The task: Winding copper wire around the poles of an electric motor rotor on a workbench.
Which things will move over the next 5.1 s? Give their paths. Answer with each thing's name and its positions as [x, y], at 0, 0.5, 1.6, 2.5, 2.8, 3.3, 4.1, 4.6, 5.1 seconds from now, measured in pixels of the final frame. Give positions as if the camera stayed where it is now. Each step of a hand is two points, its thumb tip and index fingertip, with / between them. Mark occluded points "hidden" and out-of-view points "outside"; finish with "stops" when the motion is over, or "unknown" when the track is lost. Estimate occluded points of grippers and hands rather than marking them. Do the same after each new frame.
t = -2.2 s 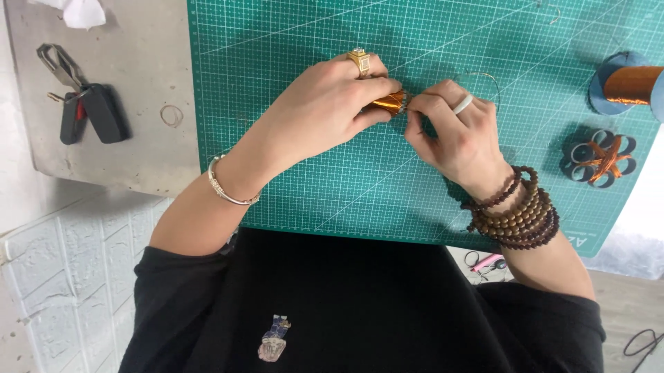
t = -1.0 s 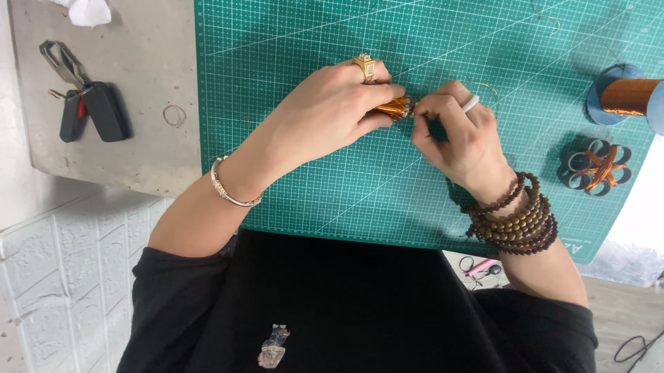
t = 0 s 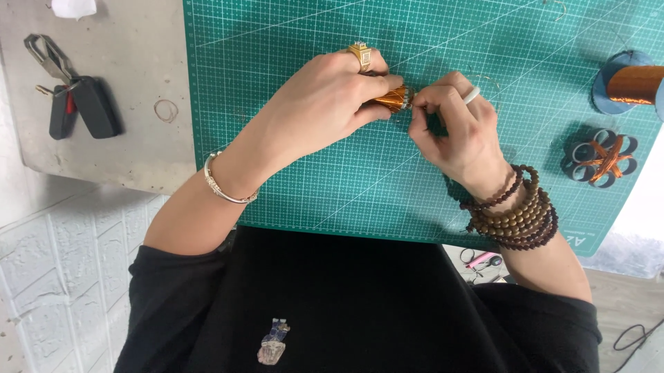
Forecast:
copper-wound motor rotor: [385, 97] [385, 97] [388, 103] [392, 98] [389, 100] [388, 100] [393, 98] [397, 101] [403, 99]
thin copper wire strand: [489, 80] [485, 79] [490, 95] [419, 107] [447, 105] [496, 101] [427, 112] [421, 108] hidden
left hand: [390, 110]/[390, 98] [388, 113]/[394, 91] [403, 110]/[399, 105] [402, 108]/[398, 99] [403, 111]/[393, 105] [399, 111]/[393, 107] [399, 96]/[398, 107] [400, 102]/[404, 102] [406, 90]/[428, 96]
right hand: [418, 102]/[422, 104] [417, 102]/[417, 103] [416, 106]/[423, 111] [415, 102]/[419, 105] [416, 106]/[417, 111] [418, 106]/[419, 110] [419, 105]/[424, 109] [421, 105]/[426, 110] [423, 108]/[437, 118]

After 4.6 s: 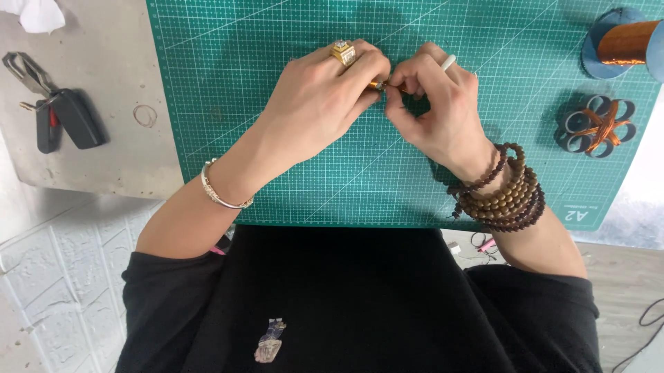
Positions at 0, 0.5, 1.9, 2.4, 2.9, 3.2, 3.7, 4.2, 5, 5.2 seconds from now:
left hand: [372, 82]/[372, 82] [374, 69]/[395, 73] [371, 77]/[367, 88] [368, 72]/[367, 88] [350, 77]/[366, 82] [350, 78]/[364, 81] [353, 74]/[365, 80] [352, 74]/[366, 77] [369, 86]/[365, 73] [369, 84]/[366, 74]
right hand: [396, 84]/[400, 89] [398, 87]/[412, 96] [394, 85]/[398, 91] stops

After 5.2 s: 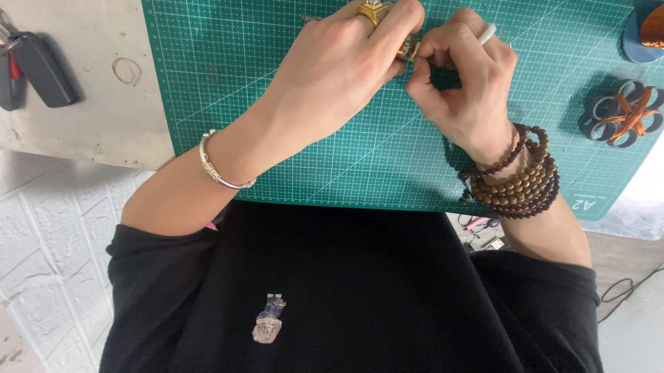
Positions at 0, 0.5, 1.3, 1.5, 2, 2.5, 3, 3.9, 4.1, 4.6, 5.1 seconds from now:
copper-wound motor rotor: [386, 41] [393, 44] [394, 39] [394, 38] [393, 41] [386, 39] [385, 37] [385, 40] [392, 41] [417, 49] [419, 49]
left hand: [396, 51]/[398, 38] [394, 51]/[400, 35] [403, 58]/[405, 33] [402, 55]/[404, 32] [403, 59]/[404, 34] [389, 64]/[392, 27] [390, 58]/[384, 29] [378, 76]/[369, 31] [366, 67]/[356, 44] [398, 71]/[390, 39] [399, 69]/[393, 33]
right hand: [427, 53]/[427, 62] [429, 54]/[428, 63] [429, 50]/[430, 54] [428, 51]/[430, 53] [429, 51]/[428, 55] [428, 49]/[431, 55] [417, 47]/[423, 52] [421, 40]/[424, 40] [431, 35]/[434, 40] [451, 35]/[451, 39] [456, 36]/[456, 40]

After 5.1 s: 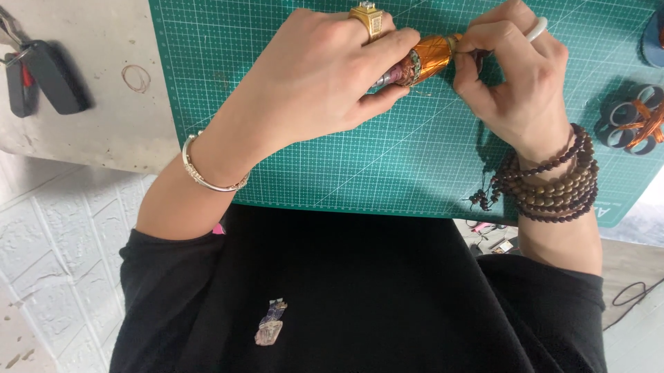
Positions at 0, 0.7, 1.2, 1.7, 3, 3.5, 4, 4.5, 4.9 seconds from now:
copper-wound motor rotor: [427, 58] [434, 66] [434, 77] [434, 82] [401, 68] [390, 59] stops
thin copper wire strand: hidden hidden hidden [524, 15] [517, 6] [434, 68] [546, 26] stops
left hand: [407, 78]/[401, 43] [413, 80]/[424, 50] [422, 89]/[432, 60] [429, 91]/[433, 71] [376, 77]/[376, 55] [359, 67]/[364, 46] [363, 71]/[361, 49] stops
right hand: [466, 43]/[466, 48] [464, 49]/[461, 57] [446, 57]/[455, 67] [450, 60]/[457, 69] [440, 61]/[444, 62] [430, 63]/[433, 60] stops

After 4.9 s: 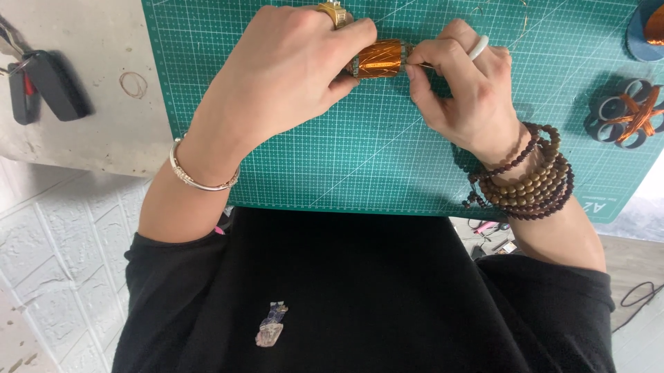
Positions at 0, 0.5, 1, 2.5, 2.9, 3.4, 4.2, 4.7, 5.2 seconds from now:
copper-wound motor rotor: [379, 59] [379, 59] [385, 58] [393, 60] stops
thin copper wire strand: [524, 21] [520, 26] [487, 25] [476, 41] [441, 84] [474, 65] [446, 93] [430, 96] [423, 101]
left hand: [353, 68]/[347, 51] [354, 68]/[350, 49] [359, 83]/[382, 31] [407, 35]/outside [442, 74]/[431, 81] [418, 55]/[409, 69] [444, 86]/[432, 93] [414, 88]/[407, 91] [404, 74]/[397, 75]
right hand: [413, 60]/[416, 58] [409, 62]/[414, 61] [484, 44]/[493, 66] [487, 47]/[485, 62] [444, 87]/[450, 86] [483, 69]/[487, 65] [447, 89]/[450, 94] [428, 105]/[432, 110] [434, 100]/[421, 99]

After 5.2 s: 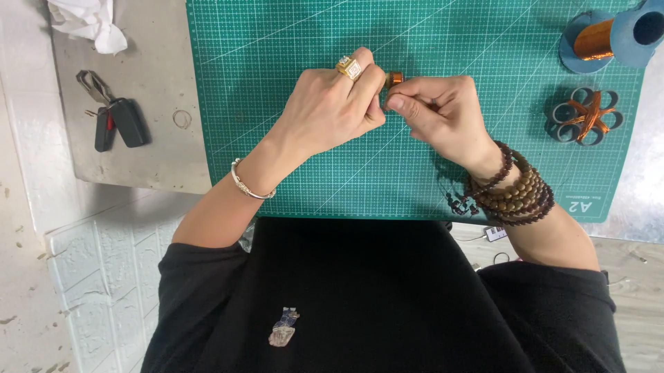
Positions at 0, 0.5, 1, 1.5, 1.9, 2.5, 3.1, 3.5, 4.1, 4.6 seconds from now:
thin copper wire strand: [387, 106] [396, 99] [421, 85] [401, 95] [399, 102] [429, 82] [407, 91] [418, 77] [385, 82] [370, 76]
left hand: [370, 88]/[364, 88] [351, 66]/[341, 68] outside [400, 91]/[400, 71] [385, 84]/[381, 87] [310, 30]/[311, 37] [381, 71]/[376, 79] [377, 72]/[368, 79] [372, 73]/[372, 80] [369, 68]/[358, 75]
right hand: [393, 103]/[386, 106] [408, 93]/[396, 100] [431, 77]/[419, 86] [400, 100]/[394, 93] [407, 104]/[401, 99] [440, 75]/[432, 80] [425, 92]/[422, 95] [435, 74]/[445, 36] [389, 81]/[389, 79] [376, 77]/[378, 80]

